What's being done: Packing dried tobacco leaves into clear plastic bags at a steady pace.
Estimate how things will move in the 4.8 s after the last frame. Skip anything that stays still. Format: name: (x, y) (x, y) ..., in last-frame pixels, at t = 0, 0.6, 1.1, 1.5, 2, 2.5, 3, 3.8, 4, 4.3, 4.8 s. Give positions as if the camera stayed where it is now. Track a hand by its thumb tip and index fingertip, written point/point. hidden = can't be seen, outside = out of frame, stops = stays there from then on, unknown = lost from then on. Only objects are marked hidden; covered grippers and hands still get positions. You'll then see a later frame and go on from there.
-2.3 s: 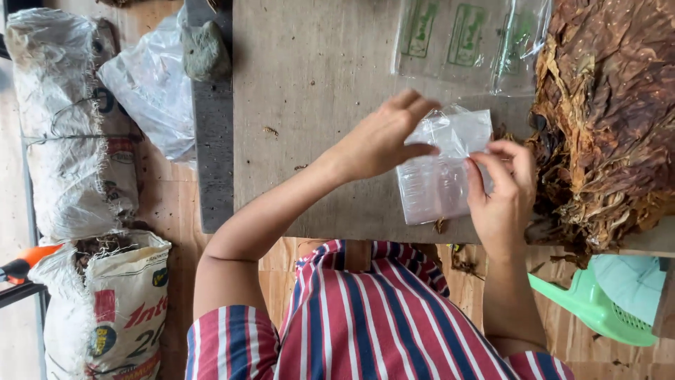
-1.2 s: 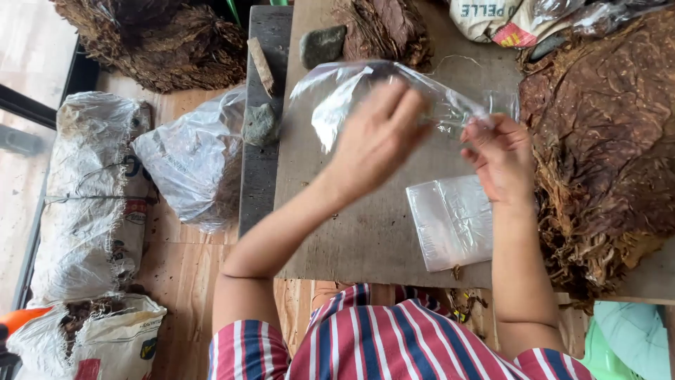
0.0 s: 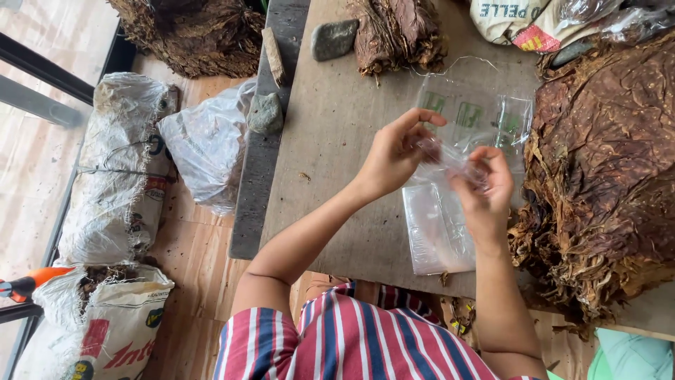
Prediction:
clear plastic bag: (448, 164) (437, 158) (443, 162) (459, 168) (454, 149) (490, 194) (473, 148) (495, 169) (525, 163) (556, 167) (440, 123)
rolled bundle of dark tobacco leaves: (409, 27) (409, 27) (409, 27) (409, 27) (409, 27) (409, 27) (409, 27) (409, 27) (409, 27) (420, 4) (451, 65)
left hand: (433, 142)/(445, 124) (423, 140)/(421, 115) (424, 136)/(422, 105) (437, 151)/(447, 123) (423, 116)/(431, 91) (483, 191)/(477, 102) (420, 92)/(420, 90) (430, 93)/(442, 54) (414, 49)/(457, 3) (406, 12)/(421, 2) (368, 86)/(376, 63)
right hand: (455, 169)/(474, 158) (437, 191)/(452, 168) (446, 183)/(468, 171) (497, 161)/(518, 160) (481, 173)/(464, 168) (516, 155)/(522, 163) (548, 177)/(559, 174) (557, 184)/(546, 176) (605, 188)/(593, 175) (617, 185)/(609, 175) (492, 121)/(471, 92)

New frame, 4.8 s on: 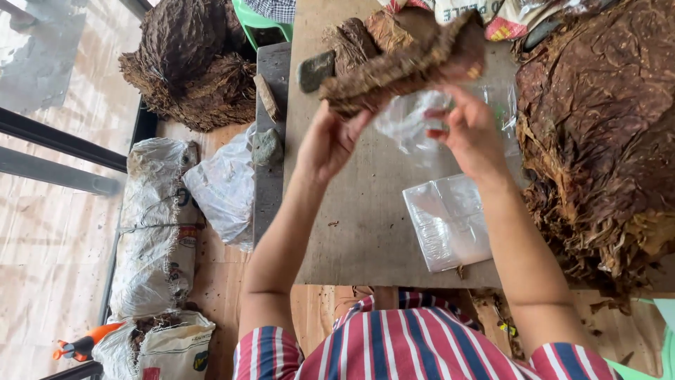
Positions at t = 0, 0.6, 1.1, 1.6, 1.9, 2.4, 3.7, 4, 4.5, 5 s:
clear plastic bag: (413, 121) (422, 123) (430, 115) (398, 105) (422, 116) (422, 106) (437, 143) (433, 142) (469, 114) (476, 123)
rolled bundle of dark tobacco leaves: (403, 70) (279, 115) (308, 152) (330, 130) (389, 131) (404, 114) (435, 140) (425, 130) (462, 113) (456, 130)
left hand: (345, 103)/(349, 82) (331, 134)/(316, 100) (328, 155)/(333, 136) (349, 149)/(355, 136) (377, 168)/(376, 154) (395, 174)/(400, 152) (396, 189)/(383, 159) (379, 175)/(382, 149) (401, 158)/(369, 130) (367, 134)/(363, 121)
right hand: (456, 109)/(437, 88) (468, 90)/(445, 102) (440, 123)/(429, 83) (408, 154)/(371, 117) (407, 154)/(367, 135) (402, 195)/(358, 183) (479, 120)/(463, 95) (470, 115)/(477, 100) (522, 96)/(517, 91) (518, 117)/(533, 87)

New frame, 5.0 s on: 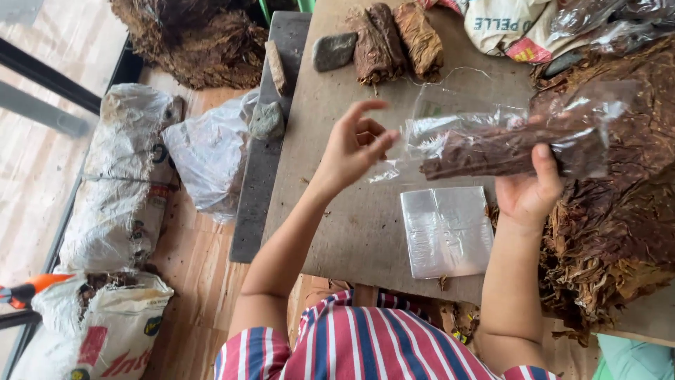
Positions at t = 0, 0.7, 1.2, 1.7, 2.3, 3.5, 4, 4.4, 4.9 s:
clear plastic bag: (501, 142) (509, 118) (441, 88) (465, 142) (444, 175) (423, 118) (416, 131) (480, 138) (507, 90)
rolled bundle of dark tobacco leaves: (512, 151) (524, 133) (435, 120) (450, 168) (425, 189) (418, 159) (414, 167) (454, 168) (483, 105)
left hand: (388, 130)/(385, 115) (384, 143)/(381, 106) (448, 111)/(471, 98) (468, 161)/(481, 129) (471, 179)/(477, 180) (429, 129)/(444, 102) (424, 99)/(454, 100) (435, 177)/(443, 115) (397, 142)/(397, 133)
right hand: (546, 146)/(569, 118) (580, 136)/(579, 106) (527, 145)/(537, 95) (496, 88)/(482, 101) (450, 121)/(450, 113) (401, 196)/(399, 163) (442, 205)/(423, 122) (483, 89)/(478, 91) outside

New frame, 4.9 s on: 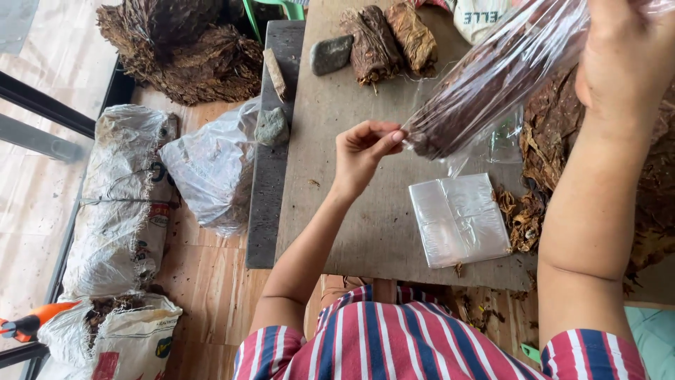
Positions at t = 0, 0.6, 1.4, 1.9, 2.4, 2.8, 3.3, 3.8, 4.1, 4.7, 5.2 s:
clear plastic bag: (501, 79) (477, 74) (395, 90) (444, 126) (433, 159) (431, 171) (430, 167) (440, 147) (437, 132) (379, 199) (458, 188)
rolled bundle of dark tobacco leaves: (480, 95) (446, 114) (401, 128) (426, 156) (427, 172) (419, 188) (419, 191) (426, 171) (420, 147) (370, 203) (403, 227)
left hand: (400, 138)/(398, 130) (441, 161)/(440, 122) (410, 94)/(406, 82) (443, 170)/(451, 114) (450, 182)/(463, 163) (476, 151)/(465, 163) (474, 171)/(466, 180) (456, 128)/(471, 133) (451, 122)/(455, 113) (444, 156)/(433, 174) (462, 202)/(465, 185)
right hand: outside (492, 33)/outside (398, 185)/(397, 149) (429, 119)/(435, 113) (409, 144)/(421, 140) (428, 121)/(447, 121) (451, 121)/(452, 111) (494, 58)/(509, 58) (507, 49)/(528, 52) (430, 171)/(441, 136) (477, 194)/(475, 196)

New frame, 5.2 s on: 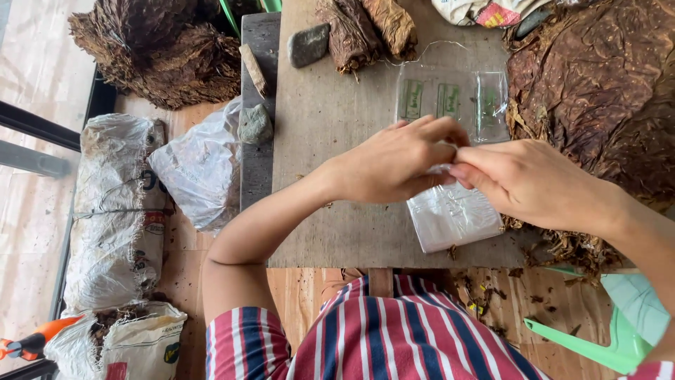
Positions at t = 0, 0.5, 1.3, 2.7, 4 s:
clear plastic bag: (443, 174) (446, 231) (422, 111) (421, 156) (431, 111)
rolled bundle of dark tobacco leaves: (390, 217) (435, 247) (421, 116) (420, 162) (431, 113)
left hand: (446, 188)/(449, 170) (482, 174)/(486, 172) (428, 95)/(424, 86) (444, 111)/(441, 87) (410, 106)/(407, 75)
right hand: (462, 179)/(461, 180) (538, 151)/(545, 168) (431, 94)/(433, 89) (448, 98)/(445, 101) (495, 148)/(514, 72)

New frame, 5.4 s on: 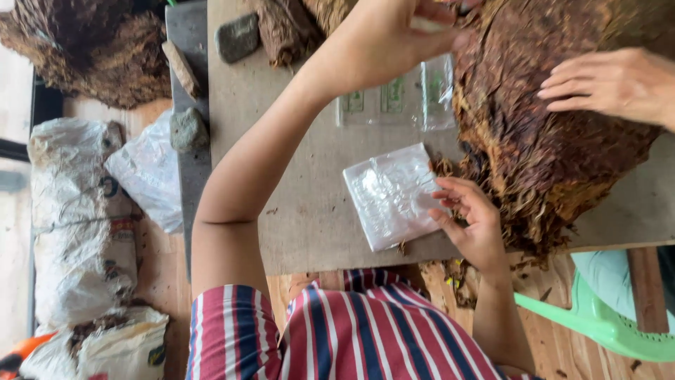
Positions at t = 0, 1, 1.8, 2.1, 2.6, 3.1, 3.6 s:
clear plastic bag: hidden (397, 192) (382, 117) (388, 115) (274, 14) (343, 78) (312, 143)
left hand: (444, 45)/(459, 12) (388, 188)/(385, 188) (336, 79)/(349, 93) (360, 84)/(367, 87) outside (367, 41)/(334, 39) (365, 45)/(339, 59)
right hand: (431, 213)/(437, 183) (400, 214)/(409, 203) (431, 148)/(423, 136) (389, 185)/(397, 161) (351, 190)/(356, 162) (338, 60)/(358, 29) (353, 80)/(356, 89)

